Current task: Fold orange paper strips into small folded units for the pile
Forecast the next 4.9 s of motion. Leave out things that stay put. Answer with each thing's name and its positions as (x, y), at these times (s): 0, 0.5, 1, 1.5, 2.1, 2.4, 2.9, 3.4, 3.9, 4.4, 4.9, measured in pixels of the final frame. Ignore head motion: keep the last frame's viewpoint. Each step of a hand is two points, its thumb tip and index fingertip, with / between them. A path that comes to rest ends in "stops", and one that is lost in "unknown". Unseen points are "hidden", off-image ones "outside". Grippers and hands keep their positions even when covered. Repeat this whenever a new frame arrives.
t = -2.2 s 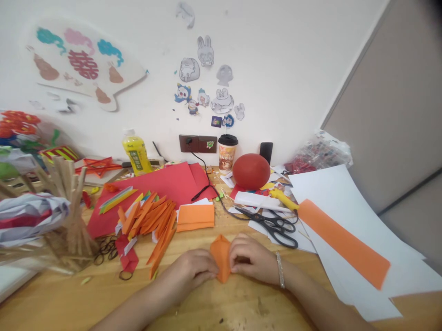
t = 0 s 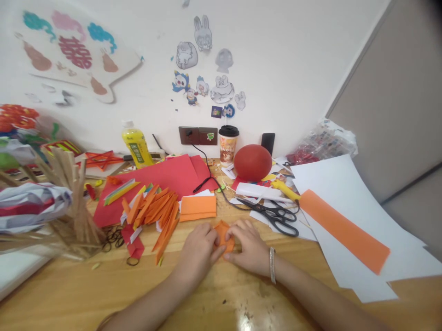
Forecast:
small orange paper sheet: (223, 238) (223, 239) (227, 240) (224, 241) (223, 235) (223, 235) (222, 235) (223, 236) (215, 243) (218, 245) (219, 235)
left hand: (222, 245)/(217, 248) (221, 245)/(217, 247) (210, 239)/(220, 238) (217, 252)/(211, 256) (213, 241)/(211, 249) (212, 240)/(210, 248) (211, 246)/(227, 240) (206, 249)/(212, 246) (209, 247)/(208, 233) (206, 237)/(209, 221) (204, 238)/(210, 225)
right hand: (225, 255)/(227, 243) (223, 260)/(226, 242) (237, 257)/(233, 240) (231, 248)/(237, 240) (234, 237)/(236, 241) (233, 236)/(236, 238) (232, 237)/(238, 237) (236, 233)/(241, 235) (221, 275)/(219, 256) (230, 246)/(229, 244) (231, 244)/(229, 241)

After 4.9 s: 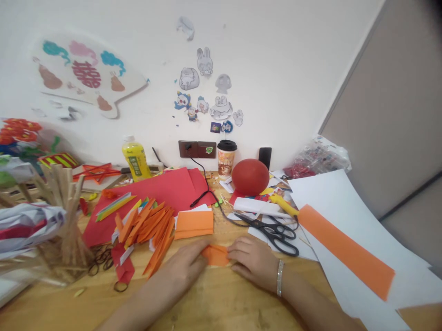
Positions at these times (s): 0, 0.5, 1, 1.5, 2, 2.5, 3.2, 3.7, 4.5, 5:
small orange paper sheet: (217, 255) (218, 253) (218, 252) (218, 252) (220, 252) (220, 253) (219, 252) (219, 258) (226, 254) (215, 255)
left hand: (201, 258)/(208, 243) (211, 257)/(213, 262) (207, 253)/(207, 259) (207, 253)/(205, 256) (209, 253)/(212, 253) (212, 255)/(215, 259) (211, 256)/(210, 267) (208, 251)/(204, 259) (220, 285)/(227, 261) (192, 263)/(194, 268)
right hand: (230, 265)/(227, 262) (230, 256)/(230, 262) (230, 254)/(232, 258) (220, 258)/(217, 258) (240, 263)/(232, 266) (226, 258)/(226, 261) (225, 253)/(228, 260) (231, 251)/(235, 257) (231, 257)/(228, 248) (228, 269)/(225, 254)

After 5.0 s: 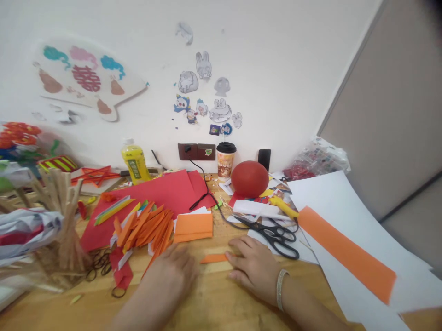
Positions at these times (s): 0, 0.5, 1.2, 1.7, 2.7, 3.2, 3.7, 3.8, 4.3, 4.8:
small orange paper sheet: (215, 258) (210, 270) (211, 271) (141, 217) hidden hidden hidden hidden hidden hidden
small orange paper sheet: (193, 225) (193, 225) (193, 225) (193, 225) (190, 233) (213, 269) (215, 269) stops
left hand: (191, 267)/(193, 272) (196, 272)/(202, 276) (199, 275)/(203, 282) (149, 224)/(152, 217) (180, 243)/(191, 242) (211, 276)/(206, 286) (223, 309)/(225, 291) (220, 307)/(223, 287) (225, 316)/(227, 280) (222, 318)/(226, 282)
right hand: (227, 273)/(224, 257) (222, 273)/(217, 274) (220, 268)/(222, 275) (233, 257)/(224, 255) (235, 256)/(226, 259) (222, 273)/(224, 275) (229, 264)/(225, 270) (228, 264)/(224, 269) (226, 268)/(226, 265) (225, 269)/(226, 265)

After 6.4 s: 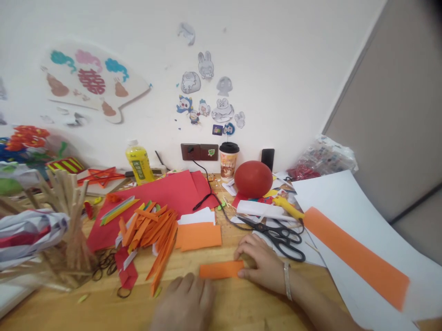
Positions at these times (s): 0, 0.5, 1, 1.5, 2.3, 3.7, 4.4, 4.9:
small orange paper sheet: (222, 269) (225, 272) (220, 284) (224, 275) (222, 269) (221, 271) (221, 278) (220, 278)
right hand: (238, 275)/(236, 262) (232, 275)/(230, 268) (232, 278)/(229, 288) (234, 282)/(236, 290) (230, 285)/(235, 284) (222, 290)/(231, 284) (225, 298)/(229, 290) (225, 297)/(229, 292)

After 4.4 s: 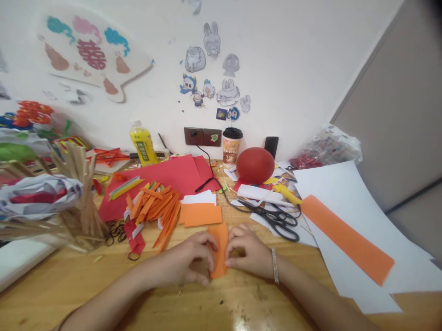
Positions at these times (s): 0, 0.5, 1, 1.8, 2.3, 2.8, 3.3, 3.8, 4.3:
left hand: (211, 282)/(213, 275) (214, 276)/(212, 278) (214, 255)/(216, 262) (212, 254)/(215, 261) (214, 257)/(217, 258) (215, 255)/(216, 259) (212, 267)/(219, 269) (220, 296)/(224, 277) (225, 304)/(224, 277)
right hand: (222, 267)/(226, 261) (222, 266)/(226, 262) (222, 264)/(226, 260) (222, 260)/(225, 259) (220, 264)/(226, 258) (222, 259)/(227, 254) (220, 255)/(225, 252) (229, 264)/(231, 261) (229, 260)/(231, 257)

